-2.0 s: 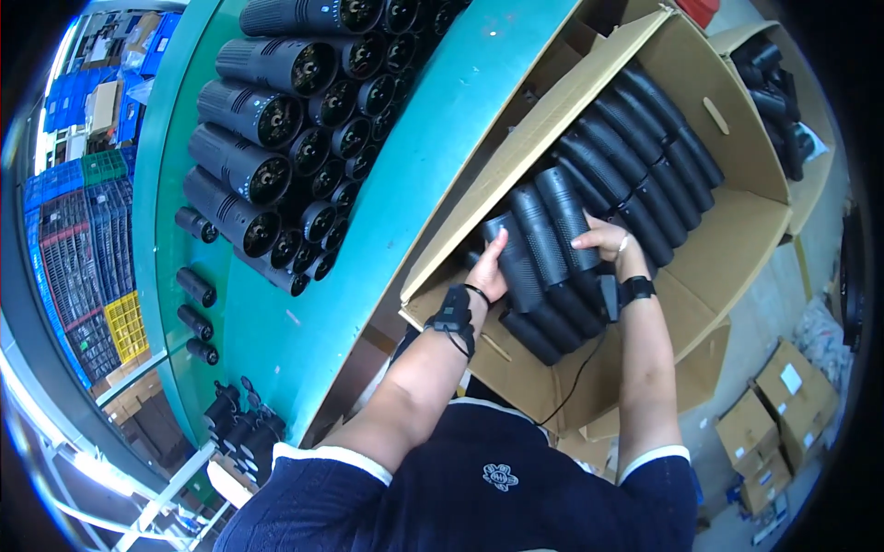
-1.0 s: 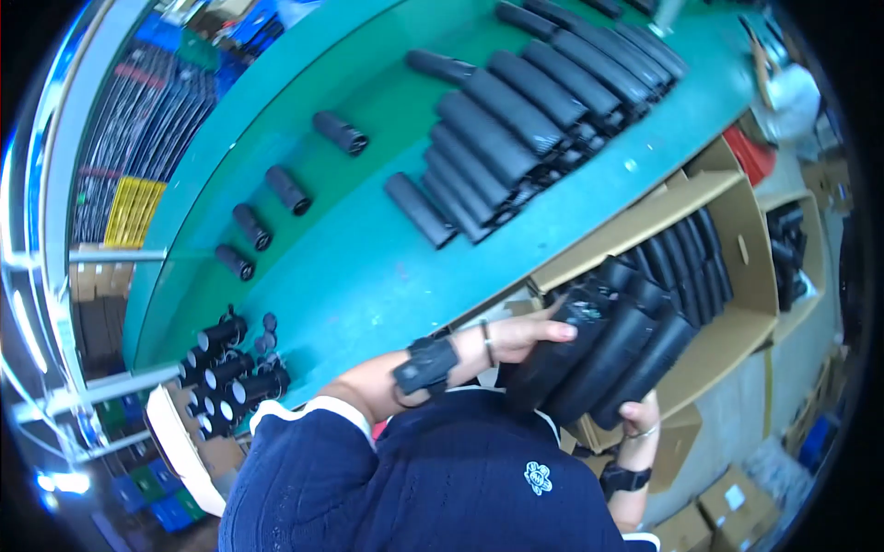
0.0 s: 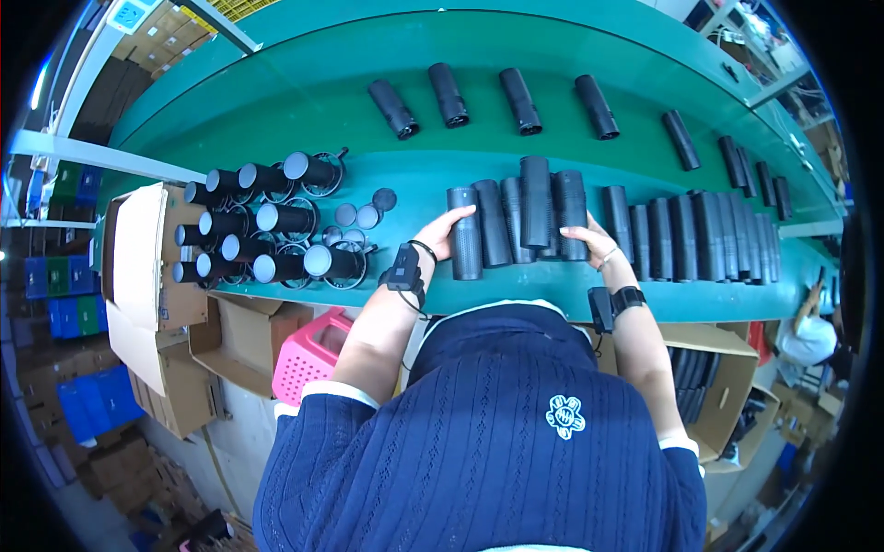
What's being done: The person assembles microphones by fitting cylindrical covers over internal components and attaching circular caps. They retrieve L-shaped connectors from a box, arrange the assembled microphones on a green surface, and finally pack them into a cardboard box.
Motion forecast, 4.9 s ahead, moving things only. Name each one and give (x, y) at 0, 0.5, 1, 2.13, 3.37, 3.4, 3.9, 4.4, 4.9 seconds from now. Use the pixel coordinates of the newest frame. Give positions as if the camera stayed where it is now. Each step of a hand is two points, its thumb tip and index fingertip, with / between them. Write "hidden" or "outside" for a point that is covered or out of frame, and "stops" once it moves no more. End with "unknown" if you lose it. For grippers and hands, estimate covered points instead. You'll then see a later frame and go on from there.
black cylindrical microphone body: (464, 233) (444, 230) (456, 231) (394, 234) (394, 234) (394, 234) (392, 227) (407, 251) (387, 278)
black cylindrical microphone body: (492, 224) (477, 236) (477, 236) (506, 203) (473, 194) (470, 192) (467, 160) (426, 142) (389, 122)
black cylindrical microphone body: (515, 221) (449, 229) stops
black cylindrical microphone body: (535, 201) (506, 170) stops
black cylindrical microphone body: (551, 217) (542, 195) stops
left hand: (472, 206)/(476, 210) (448, 206)/(437, 208) (426, 195)/(452, 199) (526, 238)/(504, 192) (501, 219)/(477, 175) (497, 215)/(473, 174) (417, 246)/(372, 213) (401, 235)/(427, 237) (373, 267)/(408, 262)
right hand: (563, 231)/(567, 203) (565, 235)/(590, 200) (468, 252)/(441, 196) (524, 165)/(505, 172) (512, 224)/(498, 173) (513, 227)/(498, 175) (508, 194)/(501, 146) (459, 117)/(431, 140) (388, 117)/(403, 107)

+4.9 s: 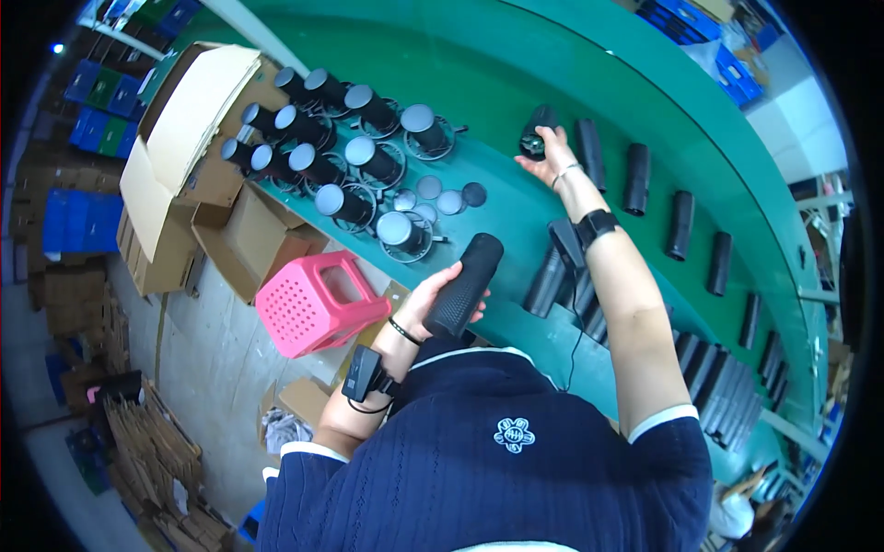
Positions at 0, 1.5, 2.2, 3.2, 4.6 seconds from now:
black cylindrical microphone body: (464, 284) (612, 335) (609, 328) (655, 303) (556, 90)
black cylindrical microphone body: (539, 134) (655, 173) stops
left hand: (454, 263)/(485, 276) (597, 350)/(618, 297) (594, 323)/(613, 301) (611, 264)/(629, 273) (526, 122)/(497, 99)
right hand: (537, 127)/(551, 124) (591, 331)/(601, 284) (581, 327)/(600, 288) (576, 313)/(593, 272) (615, 350)/(618, 334)

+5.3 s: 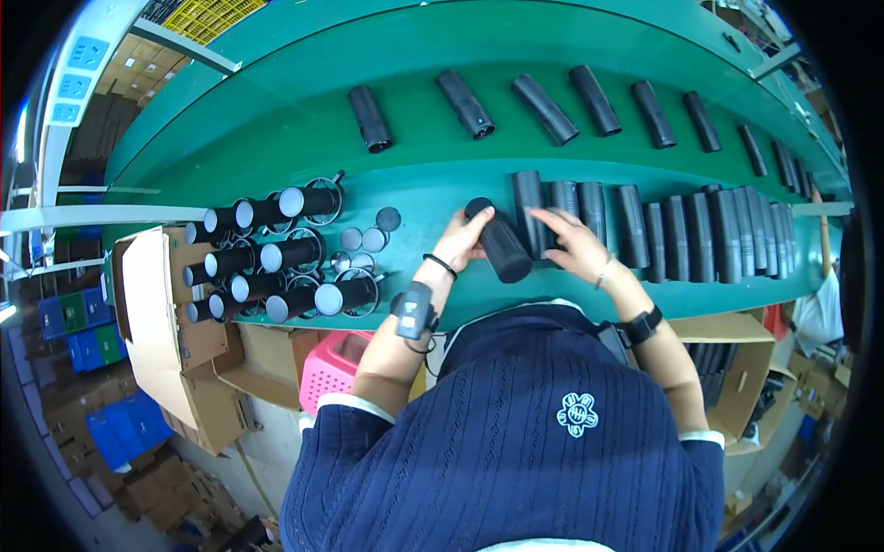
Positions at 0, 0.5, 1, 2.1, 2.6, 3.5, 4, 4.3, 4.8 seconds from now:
black cylindrical microphone body: (497, 240) (499, 238) (521, 255) (431, 169) (339, 111) (376, 116) stops
black cylindrical microphone body: (529, 211) (529, 211) (529, 211) (529, 211) (529, 211) (522, 244) (530, 251) (525, 255) (526, 245)
left hand: (493, 210)/(481, 208) (507, 242)/(487, 203) (532, 263)/(513, 213) (458, 186)/(440, 179) (360, 135)/(327, 127) (500, 219)/(512, 217) (537, 269)/(523, 218) (534, 270)/(519, 220) (535, 257)/(519, 213)
right hand: (548, 253)/(533, 221) (510, 266)/(499, 218) (522, 239)/(512, 212) (559, 200)/(548, 189) (607, 242)/(600, 234) (531, 255)/(515, 204) (545, 248)/(532, 215) (530, 248)/(522, 226) (526, 225)/(521, 220)

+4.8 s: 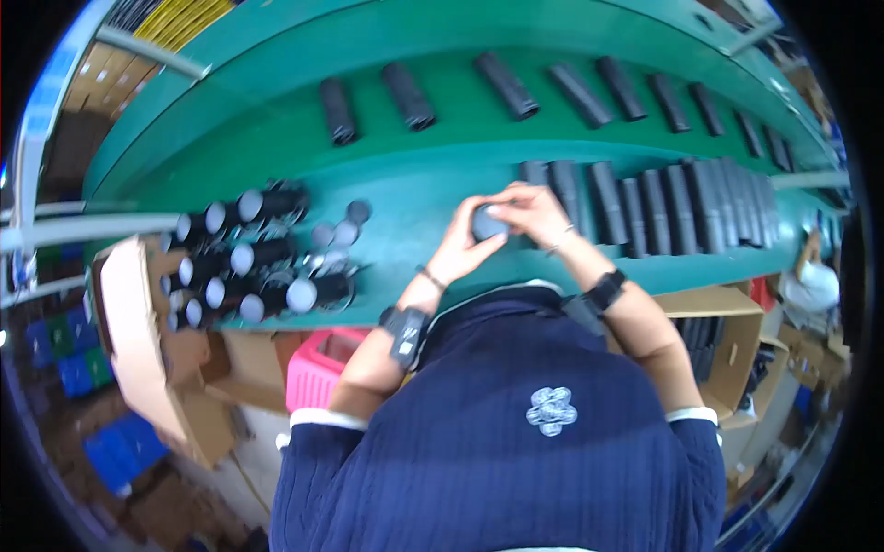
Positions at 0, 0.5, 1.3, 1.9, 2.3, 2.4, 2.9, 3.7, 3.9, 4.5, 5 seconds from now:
black cylindrical microphone body: (337, 110) (337, 110) (337, 110) (372, 84) (419, 91) stops
black cylindrical microphone body: (490, 224) (531, 217) (293, 92) (342, 101) stops
black cylindrical microphone body: (535, 177) (535, 177) (535, 177) (536, 186) (498, 197) (494, 203) (502, 219) (491, 216) (485, 201) (509, 192) (521, 220)
left hand: (504, 240)/(485, 198) (482, 241)/(465, 196) (300, 135)/(271, 129) (377, 117)/(362, 102) (477, 231)/(479, 191) (487, 231)/(477, 192) (500, 241)/(478, 196) (492, 235)/(479, 202) (481, 209)/(467, 189) (515, 219)/(503, 186) (524, 246)/(511, 198)
right hand: (492, 208)/(487, 205) (485, 186)/(483, 196) (594, 241)/(585, 232) (531, 250)/(513, 235) (492, 226)/(485, 182) (480, 227)/(481, 182) (491, 193)/(483, 201) (494, 204)/(480, 193) (496, 239)/(488, 187) (529, 242)/(523, 187) (515, 248)/(506, 212)

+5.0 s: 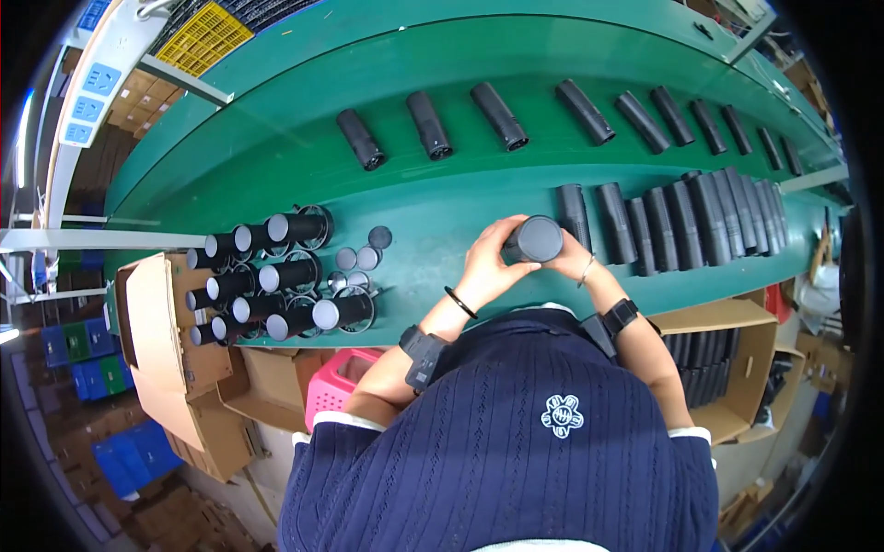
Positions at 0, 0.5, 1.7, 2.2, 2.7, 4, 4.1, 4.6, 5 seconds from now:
black cylindrical microphone body: (533, 240) (546, 257) (314, 141) (340, 144) stops
black cylindrical microphone body: (573, 217) (573, 217) (577, 223) (531, 206) (528, 250) (516, 225) (477, 190) (372, 120) (306, 142)
left hand: (537, 265)/(525, 219) (528, 267)/(536, 229) (333, 160)/(306, 158) (488, 219)/(481, 178) (534, 273)/(529, 229) (516, 254)/(510, 224) (488, 216)/(482, 195) (398, 143)/(367, 143) (327, 159)/(301, 165)
right hand: (531, 267)/(522, 233) (528, 258)/(515, 221) (597, 243)/(584, 224) (535, 238)/(539, 204) (546, 248)/(536, 228) (539, 211)/(534, 215) (537, 228)/(533, 227) (555, 277)/(554, 269) (554, 275)/(551, 271)

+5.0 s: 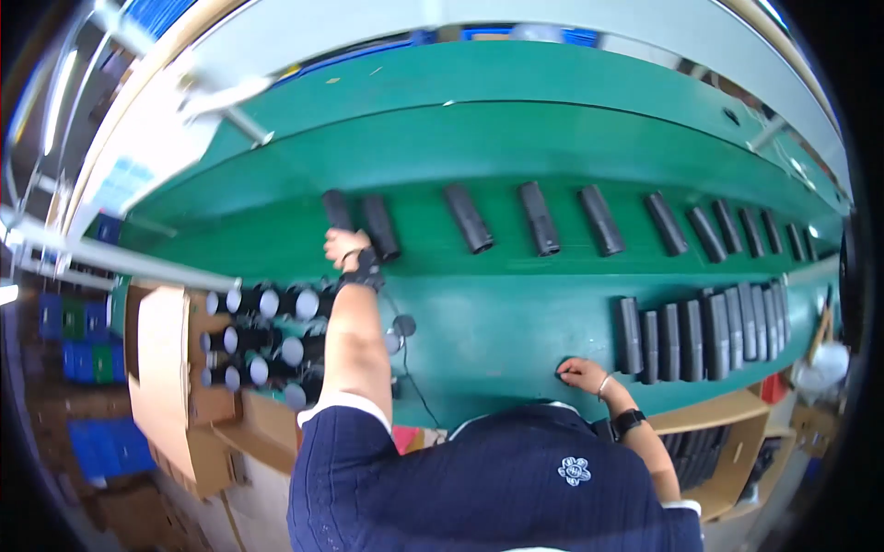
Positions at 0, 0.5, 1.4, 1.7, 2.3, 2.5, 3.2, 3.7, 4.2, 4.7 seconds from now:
black cylindrical microphone body: (338, 214) (334, 219) (334, 248) (334, 248) (334, 248) (334, 248) (334, 248) (334, 248) (353, 218) (352, 214)
black cylindrical microphone body: (628, 334) (628, 334) (559, 367) (550, 376) (554, 358) (541, 366) (324, 192) (298, 215) (313, 230) (313, 230)
left hand: (357, 234)/(331, 236) (354, 225)/(326, 215) (561, 387)/(559, 343) (554, 386)/(553, 350) (566, 373)/(554, 337) (553, 351)/(540, 328) (354, 210)/(335, 216) (298, 236)/(280, 224) (360, 218)/(328, 218) (375, 222)/(344, 198)
right hand: (561, 376)/(559, 372) (562, 373)/(561, 373) (580, 366)/(569, 344) (565, 372)/(555, 356) (578, 349)/(565, 338) (553, 383)/(550, 344) (560, 373)/(558, 349) (548, 376)/(549, 357) (558, 377)/(559, 356) (546, 365)/(550, 346)

